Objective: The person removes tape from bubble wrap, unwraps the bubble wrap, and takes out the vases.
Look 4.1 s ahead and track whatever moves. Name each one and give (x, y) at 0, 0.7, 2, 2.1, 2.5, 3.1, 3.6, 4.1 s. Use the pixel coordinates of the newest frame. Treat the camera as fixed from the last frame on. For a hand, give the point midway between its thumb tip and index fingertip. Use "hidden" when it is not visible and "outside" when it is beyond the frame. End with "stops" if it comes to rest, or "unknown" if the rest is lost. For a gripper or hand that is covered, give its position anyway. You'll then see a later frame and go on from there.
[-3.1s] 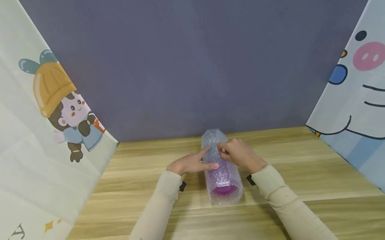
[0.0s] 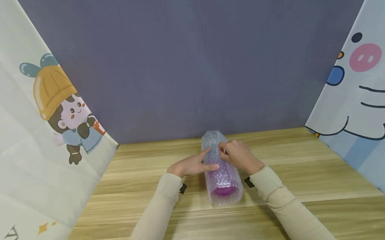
clear bubble wrap sheet: (221, 168) (221, 168) (213, 186) (212, 186) (212, 185) (213, 186) stops
right hand: (224, 154) (225, 154) (216, 169) (216, 168) (218, 167) (218, 169) (222, 169) (225, 163)

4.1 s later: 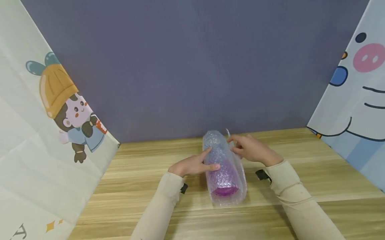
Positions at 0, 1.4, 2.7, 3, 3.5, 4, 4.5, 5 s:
clear bubble wrap sheet: (224, 168) (231, 169) (236, 165) (238, 166) (242, 168) (244, 164) (242, 164) (239, 164)
right hand: (231, 147) (243, 153) (258, 142) (261, 143) (263, 134) (251, 127) (240, 141) (243, 157)

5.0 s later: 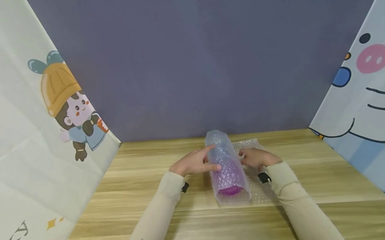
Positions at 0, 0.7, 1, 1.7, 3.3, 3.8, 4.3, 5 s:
clear bubble wrap sheet: (239, 169) (237, 169) (235, 170) (235, 170) (233, 169) (232, 168) stops
left hand: (220, 156) (220, 159) (219, 161) (222, 160) (229, 171) (225, 166) (222, 160) (218, 157)

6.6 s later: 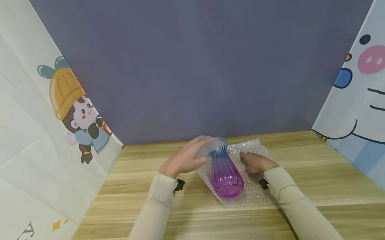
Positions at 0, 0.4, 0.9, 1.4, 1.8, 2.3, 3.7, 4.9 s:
clear bubble wrap sheet: (229, 170) (228, 170) (229, 170) (228, 170) (228, 170) (226, 170) (217, 186) (216, 183)
left hand: (211, 149) (209, 147) (207, 143) (204, 140) (201, 139) (197, 139) (188, 161) (182, 166)
right hand: (246, 170) (246, 170) (247, 169) (247, 169) (247, 168) (247, 168) (244, 183) (245, 180)

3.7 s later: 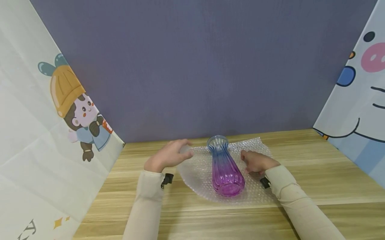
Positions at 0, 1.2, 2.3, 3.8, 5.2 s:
clear bubble wrap sheet: (223, 171) (221, 170) (218, 170) (215, 171) (215, 171)
left hand: (194, 149) (188, 155) (179, 157) (173, 174) (203, 176)

